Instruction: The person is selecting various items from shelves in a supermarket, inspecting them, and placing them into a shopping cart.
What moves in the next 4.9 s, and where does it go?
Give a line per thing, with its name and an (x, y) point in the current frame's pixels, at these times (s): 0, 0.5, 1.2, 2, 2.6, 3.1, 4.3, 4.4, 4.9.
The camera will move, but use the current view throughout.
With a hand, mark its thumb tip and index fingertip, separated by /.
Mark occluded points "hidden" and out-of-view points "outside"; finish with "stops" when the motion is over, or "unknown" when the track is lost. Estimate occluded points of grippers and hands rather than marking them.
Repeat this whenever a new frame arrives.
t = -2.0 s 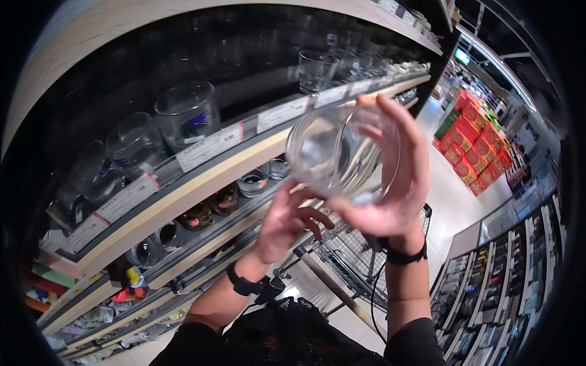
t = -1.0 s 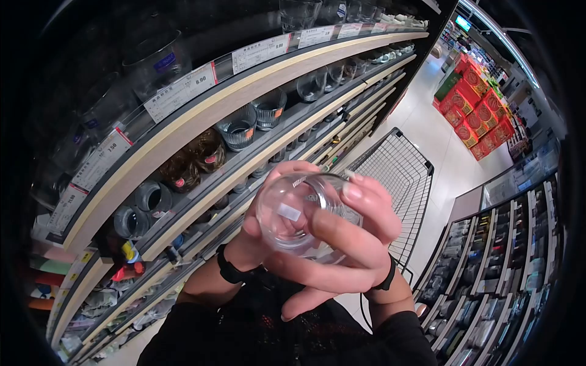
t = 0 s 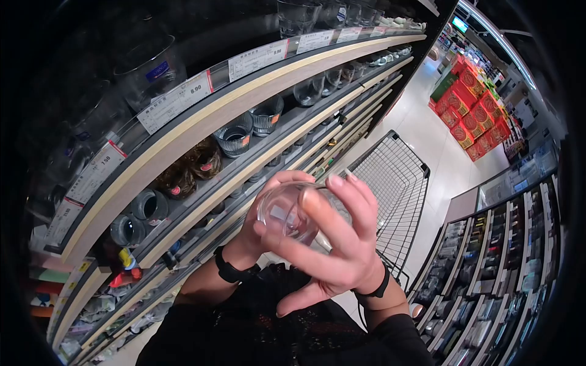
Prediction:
clear rounded glass tumbler: (298, 218) (316, 216) (329, 211) (324, 203) (341, 215) (326, 221) (301, 232) (298, 235) (301, 222)
left hand: (260, 220)/(300, 173) (223, 217)/(310, 184) (260, 173)/(325, 178) (298, 192)/(312, 175) (301, 205)/(311, 183) (331, 239)/(309, 178) (264, 184)/(307, 190) (263, 186)/(306, 194) (271, 185)/(303, 194)
right hand: (279, 310)/(274, 235) (296, 238)/(320, 177) (312, 244)/(329, 162) (331, 201)/(322, 157) (367, 180)/(316, 175) (354, 185)/(302, 182) (277, 252)/(305, 188) (272, 255)/(316, 177) (275, 243)/(333, 157)

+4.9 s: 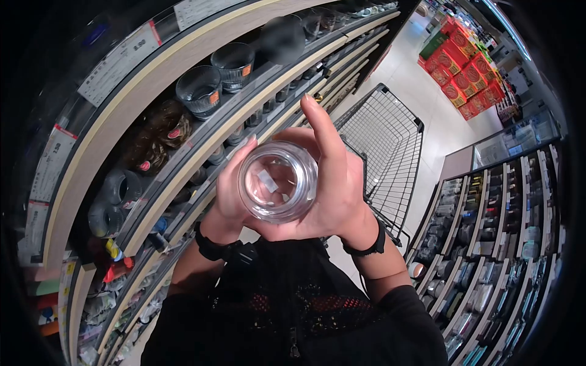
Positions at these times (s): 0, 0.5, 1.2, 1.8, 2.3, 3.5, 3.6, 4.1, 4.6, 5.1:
clear rounded glass tumbler: (277, 181) (283, 163) (392, 131) (379, 174) (372, 182) (367, 175) (367, 175) hidden hidden hidden
wire shopping cart: (375, 157) (375, 157) (375, 157) (380, 148) (380, 141) (369, 144) (365, 143) (361, 149) (353, 165) (348, 176)
left hand: (248, 143)/(285, 150) (245, 138)/(279, 144) (311, 172)/(308, 165) (310, 186)/(308, 184) (308, 183)/(307, 182) (307, 186)/(304, 187) (311, 187)/(305, 187) (318, 207)/(293, 199) (312, 201)/(296, 203) (298, 209)/(285, 210)
right hand: (253, 210)/(313, 92) (261, 191)/(302, 90) (374, 157)/(382, 129) (371, 191)/(372, 178) (367, 195)/(365, 187) (371, 182)/(372, 177) (371, 175)/(374, 168) (383, 209)/(381, 210) (353, 232)/(350, 244) (341, 242)/(339, 252)

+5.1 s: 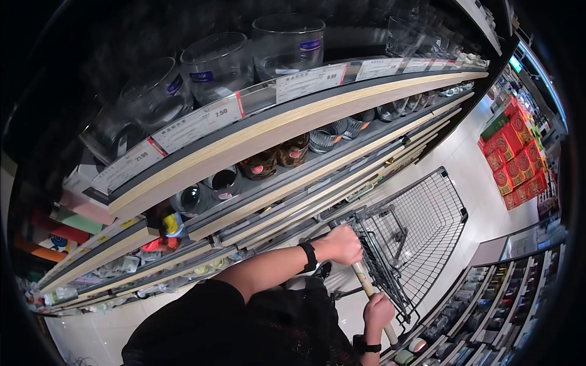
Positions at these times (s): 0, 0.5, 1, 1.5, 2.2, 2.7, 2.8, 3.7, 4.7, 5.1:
wire shopping cart: (401, 238) (397, 242) (402, 235) (411, 226) (424, 214) (425, 209) (426, 210) (427, 208) (428, 209) (424, 219)
left hand: (358, 253)/(345, 251) (351, 256)/(337, 255) (352, 254)/(336, 253) (361, 249)/(347, 248) (373, 237)/(361, 236) (381, 232)/(368, 232) (382, 232)/(369, 231) (382, 229)/(372, 227) (384, 230)/(374, 229) (384, 232)/(371, 233)
right hand: (381, 292)/(375, 301) (373, 296)/(368, 305) (375, 294)/(368, 303) (383, 289)/(377, 297) (396, 275)/(391, 284) (402, 268)/(396, 280) (400, 268)/(396, 279) (401, 258)/(400, 265) (402, 259)/(403, 265) (438, 176)/(434, 143)

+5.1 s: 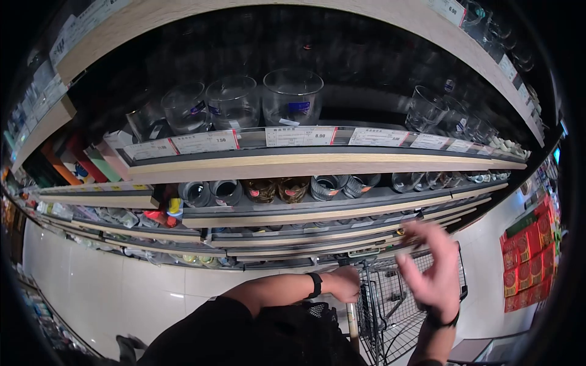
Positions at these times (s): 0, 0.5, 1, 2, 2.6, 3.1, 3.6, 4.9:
clear rounded glass tumbler: (293, 97) (294, 97) (331, 71) (271, 219) (249, 254) (256, 264) (269, 266) (311, 291)
wire shopping cart: (398, 297) (380, 304) (388, 292) (405, 302) stops
left hand: (355, 295)/(344, 291) (346, 300)/(333, 296) (348, 300)/(347, 293) (204, 195)/(298, 200) (212, 244)/(286, 229) (226, 234)/(294, 245) (240, 230)/(298, 259) (317, 235)/(341, 259)
right hand: (398, 258)/(407, 224) (274, 115)/(312, 67) (296, 100)/(356, 35) (233, 295)/(274, 239) (216, 262)/(261, 227) (223, 271)/(272, 241) (242, 290)/(294, 243) (286, 316)/(342, 266)

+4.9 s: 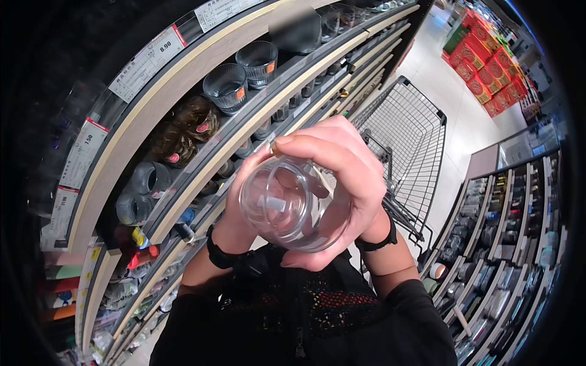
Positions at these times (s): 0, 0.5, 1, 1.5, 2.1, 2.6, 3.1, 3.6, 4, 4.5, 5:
clear rounded glass tumbler: (291, 201) (355, 132) (386, 122) (390, 123) (393, 127) (371, 134) (368, 139) (374, 141) (379, 140) (380, 143) (392, 140)
left hand: (252, 142)/(296, 144) (332, 149)/(304, 101) (361, 143)/(330, 99) (395, 137)/(369, 91) (392, 135)/(374, 92) (377, 133)/(352, 115) (346, 130)/(345, 114) (381, 169)/(369, 111) (375, 131)/(359, 114) (369, 135)/(366, 115) (395, 158)/(380, 112)
right hand: (286, 250)/(286, 142) (388, 132)/(340, 80) (405, 92)/(347, 97) (399, 97)/(352, 97) (393, 105)/(364, 103) (380, 114)/(343, 115) (377, 113)/(338, 120) (377, 118)/(341, 124) (393, 116)/(349, 121) (383, 121)/(342, 127) (405, 118)/(361, 120)

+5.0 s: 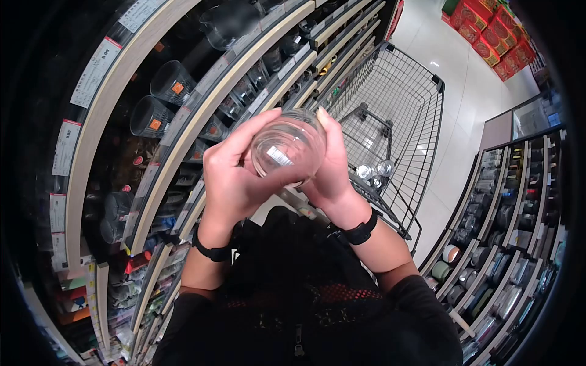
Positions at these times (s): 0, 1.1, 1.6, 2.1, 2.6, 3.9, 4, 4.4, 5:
clear rounded glass tumbler: (287, 148) (367, 128) (372, 155) (373, 159) (374, 157) hidden hidden hidden hidden
wire shopping cart: (377, 131) (377, 131) (369, 108) (370, 104) (364, 106) (347, 148) (344, 153) (333, 165) (319, 181)
left hand: (305, 169)/(275, 110) (299, 181)/(295, 170) (286, 183)/(289, 175) (282, 184)/(287, 176) (288, 185)/(287, 180) (287, 195)/(282, 196) (284, 200)/(279, 199) (272, 215)/(269, 214) (259, 231)/(256, 230)
right hand: (329, 105)/(273, 119) (366, 143)/(368, 121) (376, 160)/(371, 149) (375, 160)/(371, 152) (377, 159)/(380, 139) (351, 231)/(353, 241) (348, 234)/(349, 244) (333, 252)/(336, 259) (319, 266)/(324, 272)

